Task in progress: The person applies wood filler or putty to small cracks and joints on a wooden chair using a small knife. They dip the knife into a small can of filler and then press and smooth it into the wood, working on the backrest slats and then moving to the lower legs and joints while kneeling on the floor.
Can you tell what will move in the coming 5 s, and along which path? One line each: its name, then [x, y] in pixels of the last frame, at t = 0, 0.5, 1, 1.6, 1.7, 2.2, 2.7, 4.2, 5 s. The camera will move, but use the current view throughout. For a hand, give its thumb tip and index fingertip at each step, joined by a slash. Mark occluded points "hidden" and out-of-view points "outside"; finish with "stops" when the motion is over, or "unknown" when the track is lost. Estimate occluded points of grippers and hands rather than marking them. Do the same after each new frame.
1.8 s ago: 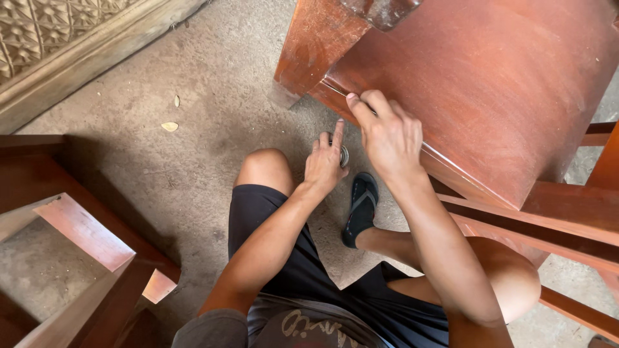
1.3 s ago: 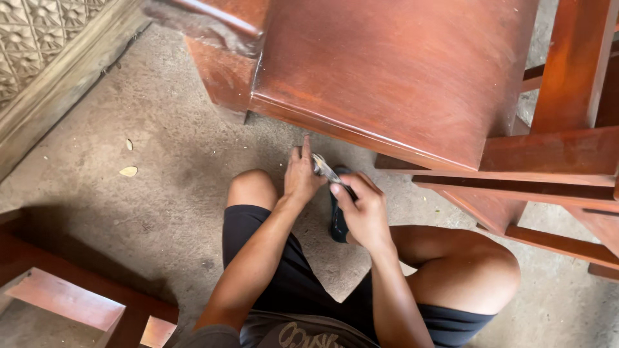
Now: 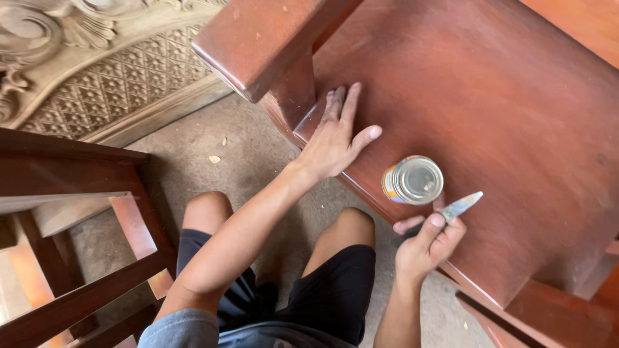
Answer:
small knife with dark handle: [449, 214] [449, 214] [436, 214] [338, 227] [335, 223] [313, 208] hidden [311, 180] [290, 147]
small yellow-labelled can of wood filler: [409, 182] [409, 182] [415, 181] [308, 209] [311, 203] [304, 199] [304, 199] [309, 200] [302, 194]
round metal can lid: [419, 180] [419, 180] [419, 180] [309, 210] [312, 204] [293, 183] [293, 188] [314, 204] [308, 196]
left hand: [380, 135]/[358, 87] [321, 155]/[306, 118] [427, 216]/[439, 155] [303, 220]/[311, 192] [305, 213]/[313, 188] [303, 191]/[288, 171] [303, 193]/[286, 175] [304, 216]/[319, 195] [300, 203]/[314, 187]
right hand: [439, 218]/[438, 213] [443, 217]/[440, 213] [434, 217]/[431, 214] [340, 236]/[341, 228] [332, 230]/[335, 220] [314, 222]/[313, 209] [316, 233]/[316, 229] [307, 192]/[320, 179] [284, 151]/[292, 136]

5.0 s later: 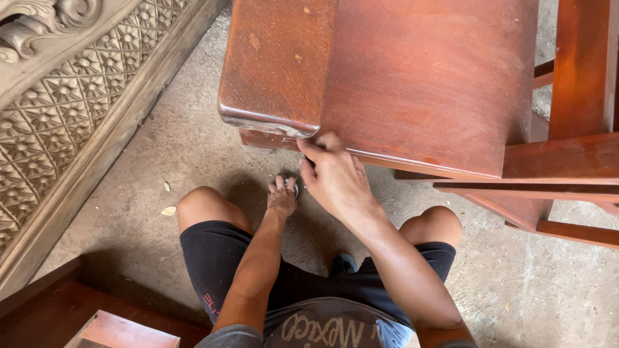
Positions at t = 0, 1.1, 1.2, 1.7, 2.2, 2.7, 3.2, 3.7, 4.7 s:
small knife with dark handle: [309, 158] [308, 148] [296, 158] [308, 151] [303, 160] [301, 169] [292, 168] [319, 145] [297, 153]
small yellow-labelled can of wood filler: [289, 189] [291, 190] [290, 190] [288, 188] [287, 185] [287, 180] [275, 169] stops
round metal can lid: [288, 188] [290, 188] [289, 188] [286, 186] [286, 183] [285, 179] [274, 168] stops
left hand: [291, 198]/[294, 176] [287, 197]/[292, 179] [289, 196]/[293, 178] [289, 198]/[291, 183] [294, 198]/[295, 180] [290, 189]/[282, 157] [295, 173]/[254, 143] stops
right hand: [306, 165]/[302, 146] [306, 159]/[303, 140] [284, 173]/[288, 147] [301, 153]/[304, 134] [301, 173]/[298, 152] [303, 198]/[300, 175] [287, 195]/[287, 168] [315, 153]/[316, 134] [295, 172]/[290, 148]

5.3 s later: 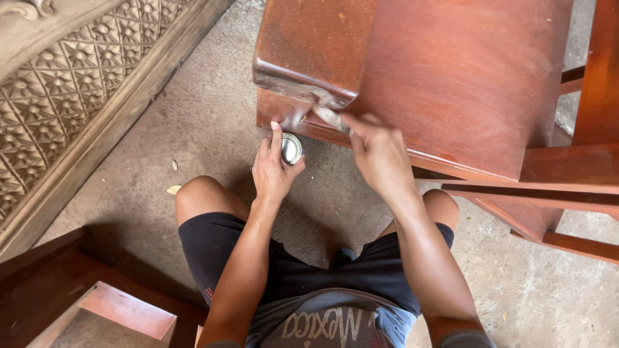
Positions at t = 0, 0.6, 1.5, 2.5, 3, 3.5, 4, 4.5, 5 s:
small knife with dark handle: [339, 123] [331, 147] [324, 142] [320, 140] [321, 139] [328, 142] [324, 140] [305, 142] [306, 143]
right hand: [360, 134]/[345, 123] [347, 163]/[342, 145] [325, 153]/[326, 142] [322, 153]/[321, 142] [325, 152]/[322, 140] [334, 156]/[330, 143] [330, 156]/[326, 140] [298, 164]/[306, 143] [299, 162]/[306, 144]

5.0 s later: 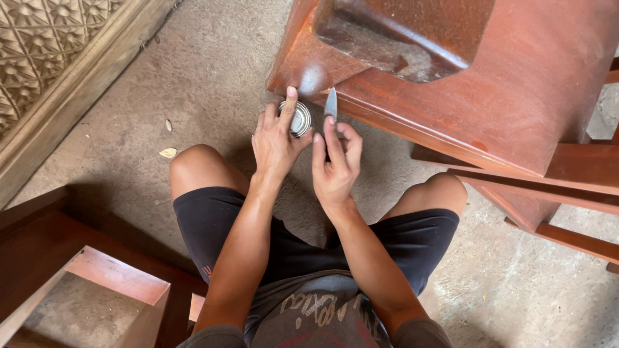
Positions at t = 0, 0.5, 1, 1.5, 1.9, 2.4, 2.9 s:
small knife with dark handle: [330, 116] [322, 125] [329, 117] [336, 113] [337, 130] [437, 184] [494, 201]
small yellow-labelled can of wood filler: [296, 120] [294, 121] [294, 119] [294, 121] [298, 119] [377, 161] [499, 122]
round metal can lid: [294, 119] [292, 120] [292, 118] [292, 120] [296, 118] [363, 163] [493, 114]
left hand: [310, 134]/[291, 86] [309, 131]/[290, 86] [306, 133]/[291, 84] [307, 134]/[291, 85] [309, 136]/[293, 87] [377, 180]/[367, 137] [490, 143]/[508, 84]
right hand: [319, 137]/[330, 118] [313, 143]/[320, 124] [323, 141]/[333, 120] [337, 135]/[339, 113] [347, 154]/[347, 126] [435, 190]/[447, 177] [492, 215]/[508, 205]

